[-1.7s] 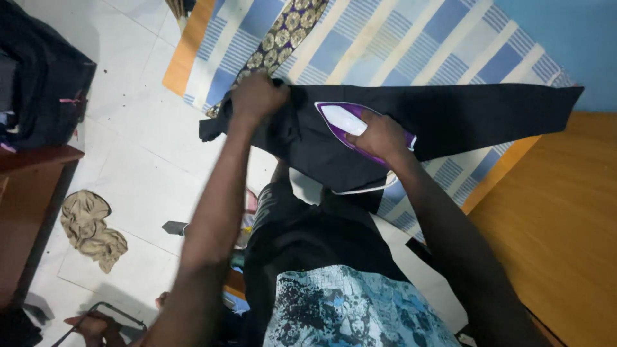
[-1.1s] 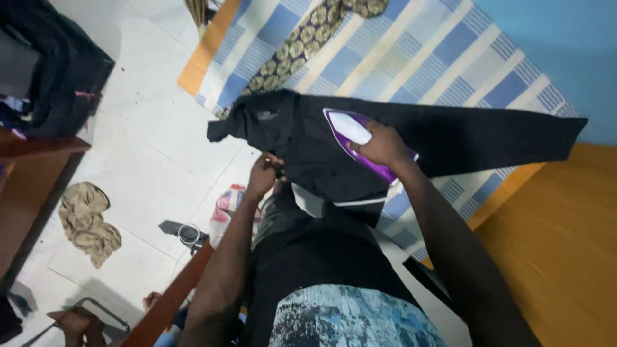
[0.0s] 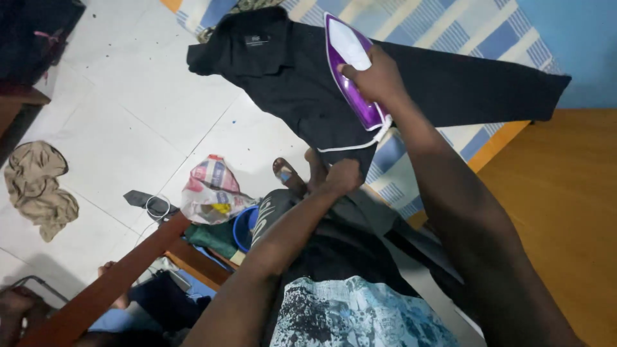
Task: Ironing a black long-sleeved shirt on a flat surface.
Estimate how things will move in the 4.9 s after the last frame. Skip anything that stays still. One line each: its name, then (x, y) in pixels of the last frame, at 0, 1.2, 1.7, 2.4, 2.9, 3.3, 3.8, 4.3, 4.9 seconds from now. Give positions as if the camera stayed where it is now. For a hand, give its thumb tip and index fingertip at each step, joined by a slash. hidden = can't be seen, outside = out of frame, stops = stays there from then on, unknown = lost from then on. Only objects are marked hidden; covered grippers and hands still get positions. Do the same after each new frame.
purple and white iron: (356, 71) (321, 90) (317, 86) (311, 95) (326, 101) (403, 140) (429, 128) (442, 123) (434, 134)
black long-sleeved shirt: (366, 85) (346, 91) (353, 92) (340, 88) (350, 95) (352, 108) (361, 115) (374, 116) (380, 116)
left hand: (361, 178)/(354, 174) (218, 57)/(203, 30) (204, 34)/(206, 30) (237, 51)/(235, 25) (248, 48)/(249, 38) (239, 54)/(237, 49) (242, 61)/(235, 51) (377, 176)/(380, 168) (334, 99)/(333, 85)
right hand: (339, 67)/(363, 49) (303, 90)/(322, 71) (296, 87)/(317, 64) (293, 96)/(310, 73) (307, 103)/(325, 80) (402, 128)/(414, 135) (435, 115)/(434, 126) (447, 107)/(447, 118) (431, 124)/(438, 128)

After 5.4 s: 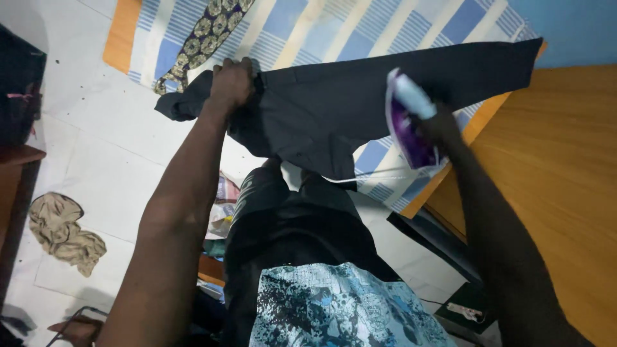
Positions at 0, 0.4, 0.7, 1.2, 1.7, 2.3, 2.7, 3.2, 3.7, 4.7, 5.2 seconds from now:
purple and white iron: (412, 121) (355, 123) (325, 100) (320, 95) (322, 102) (324, 103) (332, 117) (385, 111) (327, 126) (270, 130) (275, 126)
black long-sleeved shirt: (342, 106) (337, 104) (337, 105) (336, 98) (337, 100) (340, 101) (345, 107) (345, 107) (336, 97) (330, 109) (329, 105)
left hand: (252, 78)/(246, 69) (250, 79)/(244, 70) (248, 77)/(242, 66) (245, 75)/(240, 71) (248, 78)/(246, 76) (257, 88)/(252, 74) (312, 118)/(305, 89) (329, 128)/(322, 92) (242, 122)/(227, 111) (232, 117)/(227, 115) (225, 113)/(218, 114)
right hand: (414, 111)/(427, 105) (345, 126)/(357, 104) (310, 91)/(324, 69) (306, 88)/(329, 77) (306, 94)/(325, 77) (308, 95)/(324, 74) (318, 108)/(338, 96) (381, 97)/(387, 108) (310, 131)/(322, 106) (254, 124)/(253, 90) (253, 124)/(259, 90)

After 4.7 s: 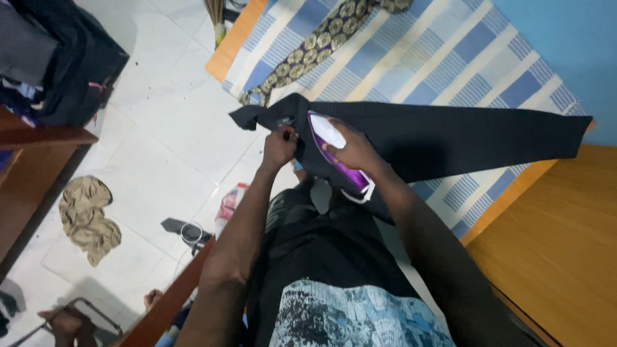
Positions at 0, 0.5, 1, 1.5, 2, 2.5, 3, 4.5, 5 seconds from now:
purple and white iron: (338, 154) (339, 151) (339, 149) (323, 138) (385, 154) (380, 143) (431, 149) (369, 146) (424, 142)
left hand: (297, 136)/(292, 133) (294, 132)/(286, 132) (286, 101)/(286, 93) (285, 103)/(281, 92) (336, 167)/(339, 122) (338, 163)/(340, 125) (343, 127)/(334, 106) (339, 151)/(334, 112) (342, 152)/(329, 114)
right hand: (324, 146)/(330, 116) (321, 146)/(330, 116) (324, 143)/(334, 112) (304, 128)/(317, 99) (372, 153)/(384, 123) (367, 131)/(384, 106) (420, 137)/(439, 120) (348, 136)/(364, 110) (421, 124)/(427, 120)

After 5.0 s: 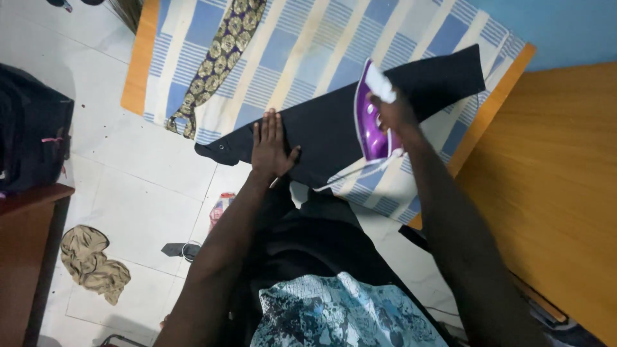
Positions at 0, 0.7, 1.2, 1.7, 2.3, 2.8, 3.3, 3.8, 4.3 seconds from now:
purple and white iron: (376, 114) (288, 140) (277, 141) (385, 112) (383, 130) (333, 158) (337, 161) (391, 133) (318, 160)
black long-sleeved shirt: (335, 127) (341, 120) (338, 123) (349, 123) (354, 131) (359, 125) (340, 126) (332, 129) (339, 124)
left hand: (300, 147)/(275, 114) (244, 138)/(234, 129) (256, 137)/(240, 121) (328, 153)/(326, 112) (314, 140)/(304, 110) (277, 138)/(277, 129) (251, 163)/(249, 153) (251, 160)/(245, 155) (245, 152)/(246, 149)
right hand: (366, 98)/(374, 91) (265, 138)/(267, 106) (255, 136)/(265, 107) (380, 95)/(394, 88) (380, 117)/(384, 107) (326, 148)/(353, 131) (354, 141)/(367, 138) (415, 111)/(422, 114) (340, 139)/(341, 135)

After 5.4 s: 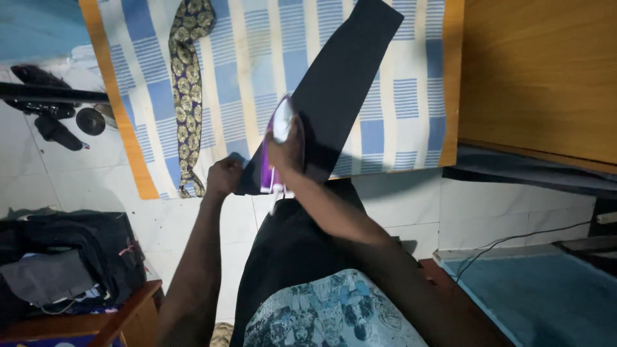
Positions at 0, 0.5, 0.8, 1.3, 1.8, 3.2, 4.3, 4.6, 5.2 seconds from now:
purple and white iron: (281, 147) (302, 128) (315, 88) (310, 108) (300, 157) (327, 132) (345, 128) (374, 102) (369, 92)
black long-sleeved shirt: (323, 111) (318, 111) (318, 111) (318, 111) (318, 111) (336, 114) (331, 111) stops
left hand: (240, 168)/(240, 166) (273, 159)/(268, 131) (272, 168)/(264, 141) (267, 182)/(262, 149) (281, 172)/(279, 132) (266, 180)/(251, 146) (299, 173)/(291, 140) (298, 170)/(288, 138) (299, 166)/(297, 136)
right hand: (269, 132)/(297, 115) (296, 106)/(323, 94) (311, 65)/(332, 53) (297, 88)/(319, 70) (290, 137)/(315, 123) (317, 110)/(337, 95) (342, 108)/(362, 95) (375, 81)/(398, 74) (369, 71)/(397, 59)

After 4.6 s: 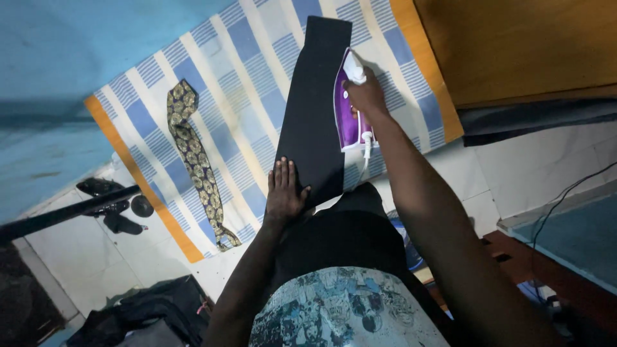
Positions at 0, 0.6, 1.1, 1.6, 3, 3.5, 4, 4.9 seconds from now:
purple and white iron: (353, 102) (344, 95) (337, 54) (332, 78) (329, 139) (308, 188) (295, 187) (322, 150)
black long-sleeved shirt: (312, 125) (312, 125) (312, 125) (324, 124) (320, 125) (310, 139) (301, 151) (311, 140)
left hand: (308, 188)/(288, 162) (308, 183)/(296, 157) (310, 186)/(293, 162) (302, 184)/(294, 165) (282, 213)/(276, 215) (267, 212)/(252, 194) (265, 213)/(247, 190) (282, 213)/(271, 212)
right hand: (345, 84)/(365, 69) (336, 78)/(358, 56) (323, 30)/(331, 23) (314, 62)/(319, 45) (308, 146)/(303, 119) (282, 198)/(272, 175) (276, 185)/(283, 156) (301, 151)/(302, 128)

